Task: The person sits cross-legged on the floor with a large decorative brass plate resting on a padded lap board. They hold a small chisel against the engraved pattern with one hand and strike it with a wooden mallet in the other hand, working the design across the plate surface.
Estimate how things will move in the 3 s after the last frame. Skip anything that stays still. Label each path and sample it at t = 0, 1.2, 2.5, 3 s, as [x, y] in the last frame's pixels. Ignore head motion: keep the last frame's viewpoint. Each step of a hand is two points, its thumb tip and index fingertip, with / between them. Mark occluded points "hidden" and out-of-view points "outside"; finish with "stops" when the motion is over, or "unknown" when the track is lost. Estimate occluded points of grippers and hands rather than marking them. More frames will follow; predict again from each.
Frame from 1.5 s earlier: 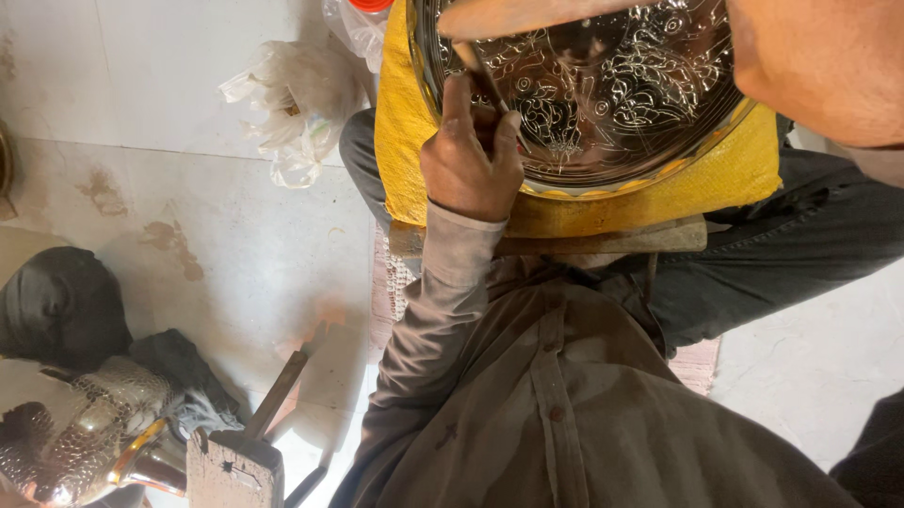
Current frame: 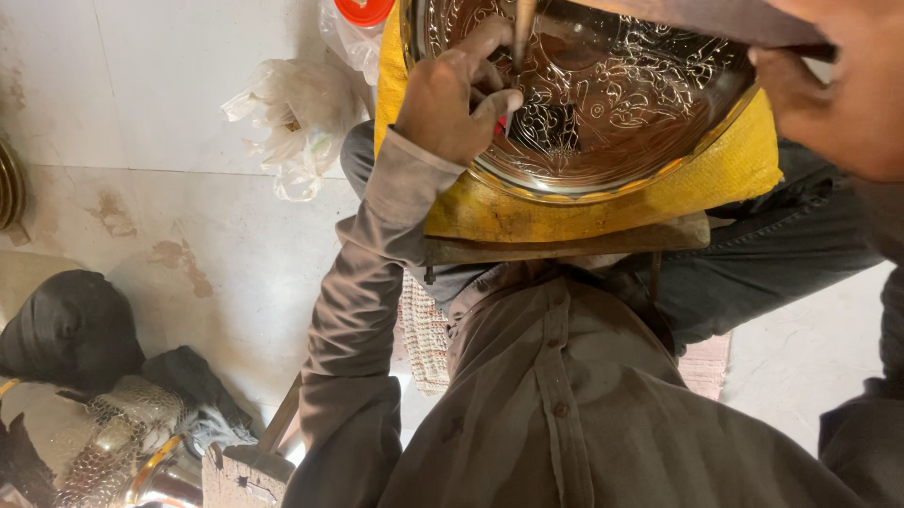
small wooden-handled chisel: [521, 45] [589, 118] [587, 113] [552, 56]
flat wooden mallet stick: [706, 14] [775, 120] [751, 135] [737, 36]
left hand: [508, 86]/[521, 53] [535, 131]/[586, 106] [536, 130]/[577, 107] [542, 92]/[544, 66]
right hand: [759, 34]/[752, 15] [730, 214]/[787, 168] [729, 221]/[758, 157] [766, 99]/[777, 49]

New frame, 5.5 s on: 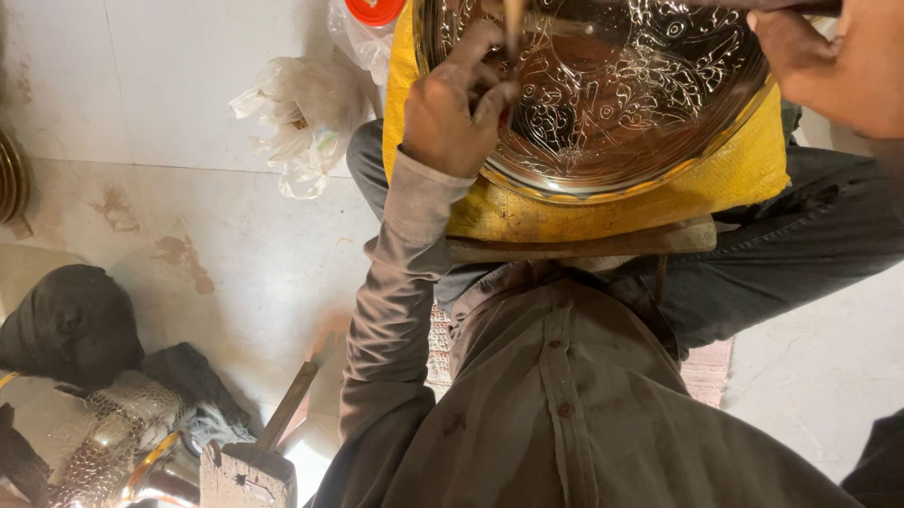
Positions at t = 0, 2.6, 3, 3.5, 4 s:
small wooden-handled chisel: [513, 40] [461, 103] [466, 98] [466, 104] [480, 90]
flat wooden mallet stick: hidden hidden [498, 19] [445, 13] [570, 16]
left hand: [509, 83]/[503, 37] [497, 124]/[459, 100] [501, 125]/[441, 78] [500, 126]/[446, 82] [512, 121]/[478, 96]

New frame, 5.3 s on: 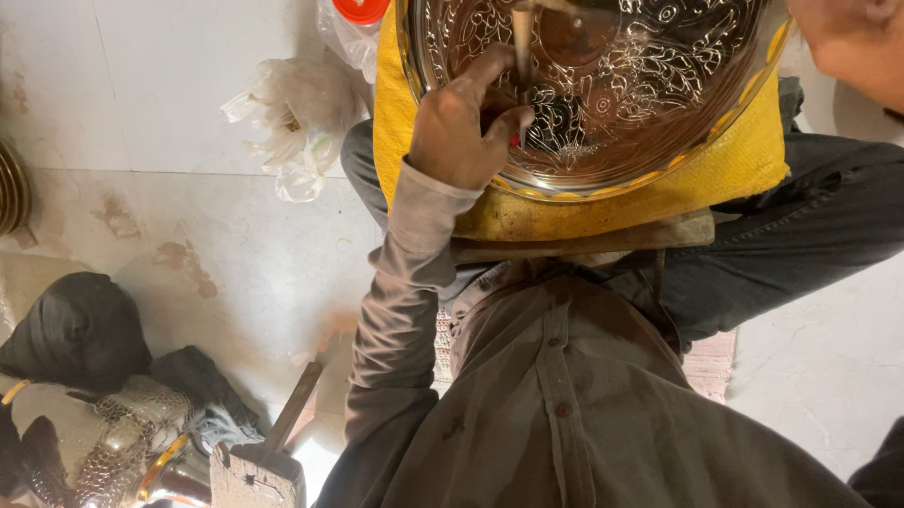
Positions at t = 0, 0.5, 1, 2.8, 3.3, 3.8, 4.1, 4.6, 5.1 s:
small wooden-handled chisel: [523, 59] [575, 93] [503, 72] [507, 62] [492, 39] [502, 37] [496, 37] [471, 57] [469, 57]
flat wooden mallet stick: hidden [730, 50] [657, 42] hidden [676, 8] [670, 9] hidden hidden hidden
left hand: [526, 110]/[523, 62] [556, 120]/[577, 85] [528, 116]/[502, 88] [528, 115]/[500, 72] [510, 79]/[498, 43] [520, 81]/[507, 36] [511, 78]/[496, 49] [498, 92]/[464, 57] [496, 93]/[454, 54]
right hand: [791, 24]/outside [828, 96]/[824, 59] [761, 49]/[726, 1] unknown

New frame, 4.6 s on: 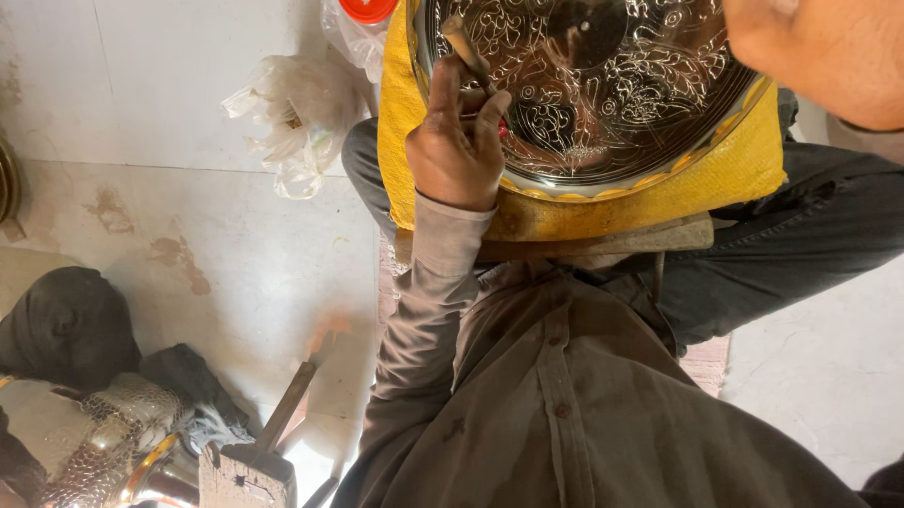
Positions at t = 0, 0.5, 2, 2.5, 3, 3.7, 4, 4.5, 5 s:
small wooden-handled chisel: [472, 61] [470, 61] [487, 38] [513, 37] [548, 50] [587, 86] [547, 47] [548, 49] [539, 41]
flat wooden mallet stick: hidden hidden hidden hidden [733, 21] [792, 94] [686, 80] [825, 37] [747, 32]
left hand: [498, 96]/[466, 60] [496, 97]/[455, 57] [508, 77]/[478, 31] [526, 76]/[517, 27] [539, 88]/[553, 39] [557, 121]/[590, 79] [550, 85]/[562, 29] [544, 83]/[558, 31] [536, 83]/[541, 30]

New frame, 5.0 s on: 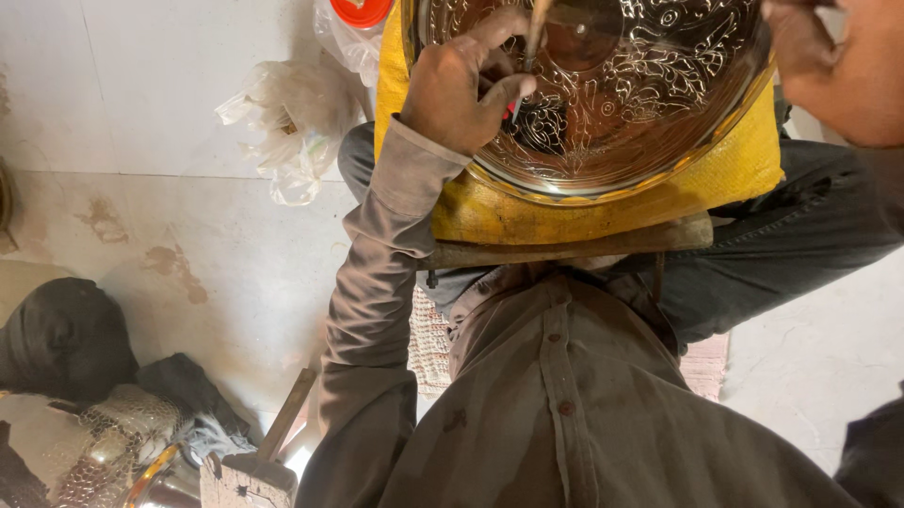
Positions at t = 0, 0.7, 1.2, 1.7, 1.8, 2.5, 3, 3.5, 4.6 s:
small wooden-handled chisel: [533, 42] [464, 69] [450, 97] [442, 135] [447, 136] [431, 126] [449, 92] [471, 64] [490, 65]
flat wooden mallet stick: [739, 30] [637, 26] [470, 23] [386, 95] [419, 90] [403, 88] [402, 38] [499, 8] [521, 10]
left hand: [530, 84]/[534, 31] [494, 97]/[454, 66] [480, 108]/[442, 83] [485, 129]/[441, 117] [483, 133]/[440, 123] [490, 124]/[448, 119] [490, 104]/[466, 88] [498, 92]/[489, 76] [512, 99]/[488, 63]
right hand: [764, 22]/[763, 13] [751, 47]/outside [697, 48]/outside [489, 55]/outside [516, 55]/outside [543, 33]/outside [618, 31]/outside [706, 61]/[688, 28] [728, 62]/[704, 19]

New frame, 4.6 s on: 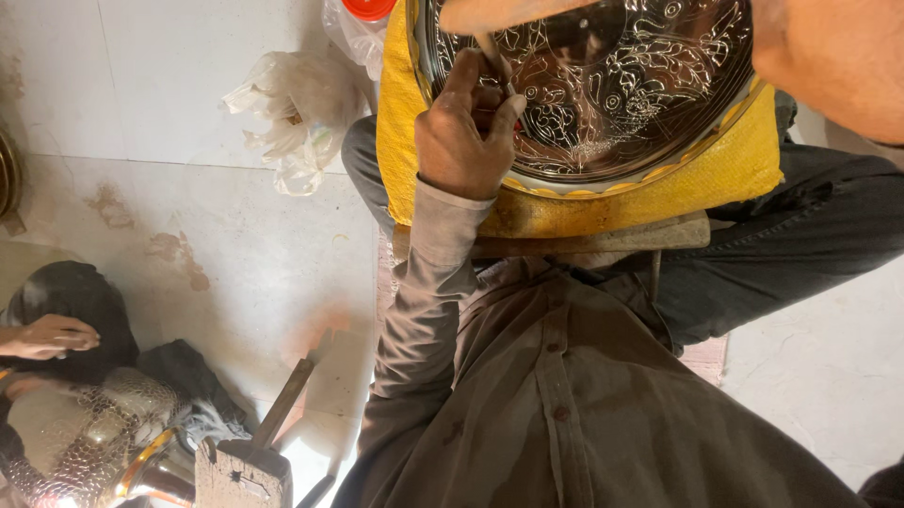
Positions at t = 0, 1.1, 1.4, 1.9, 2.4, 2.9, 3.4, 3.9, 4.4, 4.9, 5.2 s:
small wooden-handled chisel: [497, 63] [475, 55] [557, 70] [554, 73] [587, 104] [606, 146] [547, 37] [495, 33] [539, 80] stops
flat wooden mallet stick: [530, 10] [641, 25] [678, 71] [787, 69] [771, 129] [703, 201] [754, 161] [768, 107] [762, 78] [689, 61] [777, 37]
large engraved brass plate: [585, 34] [585, 34] [585, 34] [585, 34] [585, 34] [585, 34] [585, 34] [569, 39] stops
left hand: [518, 99]/[495, 62] [505, 88]/[494, 50] [551, 109]/[567, 59] [543, 112]/[556, 68] [559, 137]/[592, 84] [546, 165]/[593, 135] [537, 64]/[561, 16] [507, 64]/[490, 22] [554, 124]/[546, 89] [557, 125]/[545, 78] [554, 124]/[546, 79]
right hand: [735, 67]/[712, 24] [744, 71]/[715, 18] [741, 119]/[740, 58] [781, 105]/[768, 41] [753, 193]/[809, 120] [708, 272]/[752, 231] [706, 234]/[751, 200] [722, 130]/[747, 117] [754, 147]/[798, 78] [750, 114]/[763, 57] [782, 66]/[792, 41]

